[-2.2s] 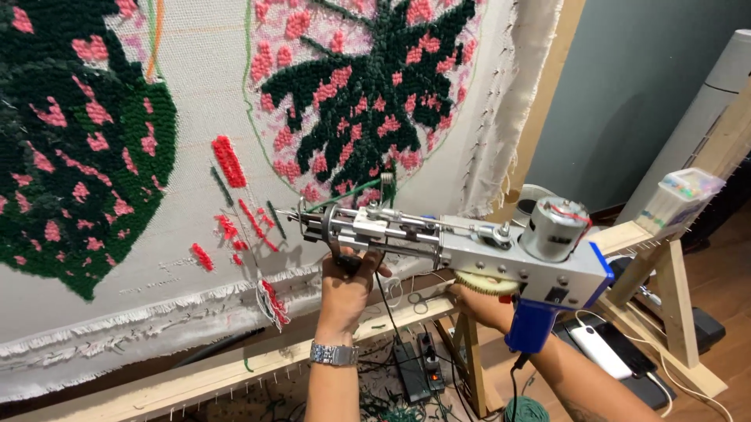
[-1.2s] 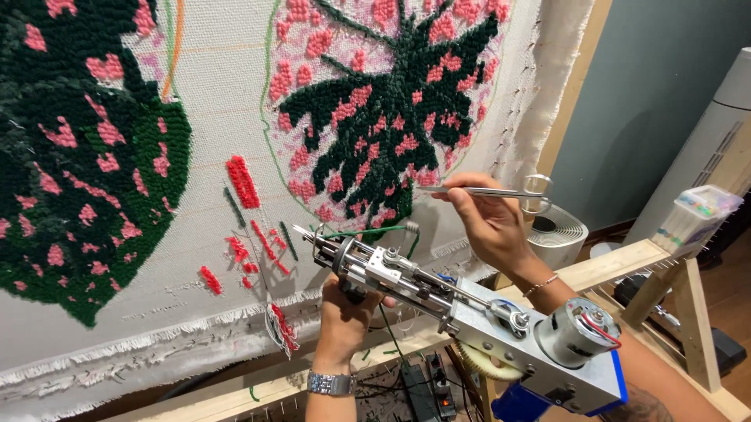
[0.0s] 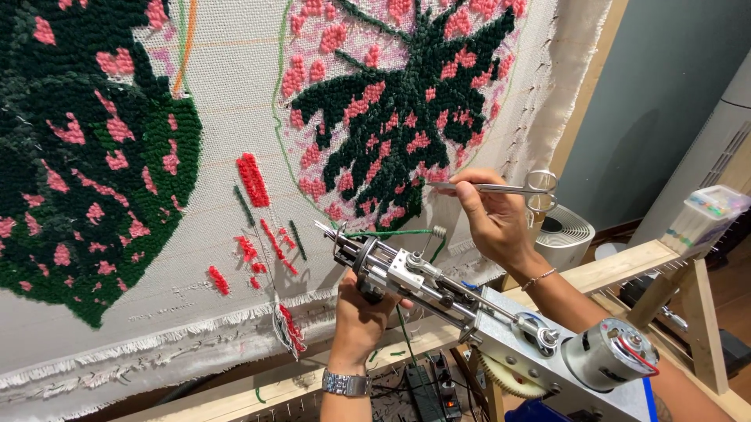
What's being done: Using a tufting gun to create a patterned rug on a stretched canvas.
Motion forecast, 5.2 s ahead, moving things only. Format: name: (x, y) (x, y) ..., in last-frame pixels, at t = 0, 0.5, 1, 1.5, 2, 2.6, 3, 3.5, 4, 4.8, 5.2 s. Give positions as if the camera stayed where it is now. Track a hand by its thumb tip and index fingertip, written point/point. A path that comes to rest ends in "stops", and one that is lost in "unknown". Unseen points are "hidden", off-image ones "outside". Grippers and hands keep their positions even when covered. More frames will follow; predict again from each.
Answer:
silver and blue tufting gun: (493, 331) (499, 335) (500, 336) (502, 335) (505, 334) (503, 334) (505, 335) stops
metal scissors: (495, 188) (477, 185) (490, 185) (488, 178) (494, 186) (492, 187) (487, 186) (490, 192) (479, 189) (489, 191) (491, 191)
left hand: (395, 285)/(387, 267) (382, 278)/(383, 272) (393, 288)/(377, 279) (372, 274)/(375, 283) (408, 289)/(387, 284) (403, 288)/(386, 277) (405, 289)/(382, 283) (409, 288)/(392, 283) (411, 287)/(395, 281) stops
right hand: (461, 190)/(454, 183) (442, 185)/(437, 177) (458, 187)/(448, 182) (454, 178)/(446, 175) (462, 186)/(452, 180) (459, 185)/(450, 180) (452, 185)/(444, 178) (461, 188)/(452, 181) (446, 187)/(437, 181) (459, 186)/(450, 181) (459, 186)/(449, 179)

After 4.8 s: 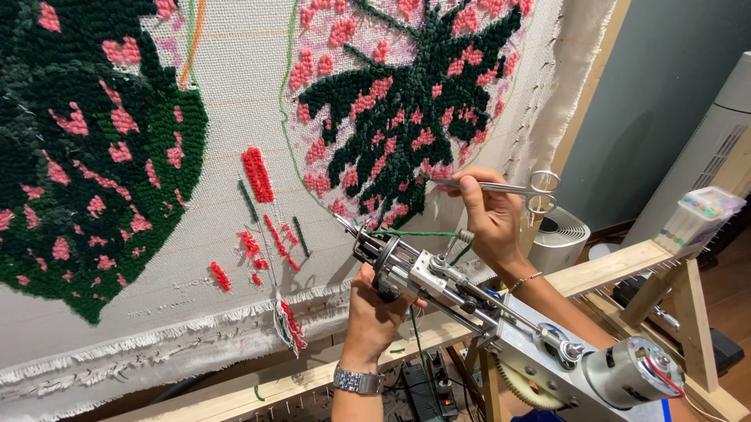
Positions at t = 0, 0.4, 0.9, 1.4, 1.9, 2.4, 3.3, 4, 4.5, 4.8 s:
metal scissors: (498, 188) (499, 187) (487, 183) (501, 188) (498, 183) (508, 186) (505, 174) (503, 178) (501, 177) (492, 188)
right hand: (467, 182)/(457, 177) (466, 182)/(456, 175) (454, 181)/(445, 173) (468, 182)/(457, 177) (467, 177)/(456, 174) (479, 180)/(467, 184) (453, 178)/(449, 171) (451, 182)/(447, 177) (445, 187)/(441, 175) (445, 191)/(440, 184)

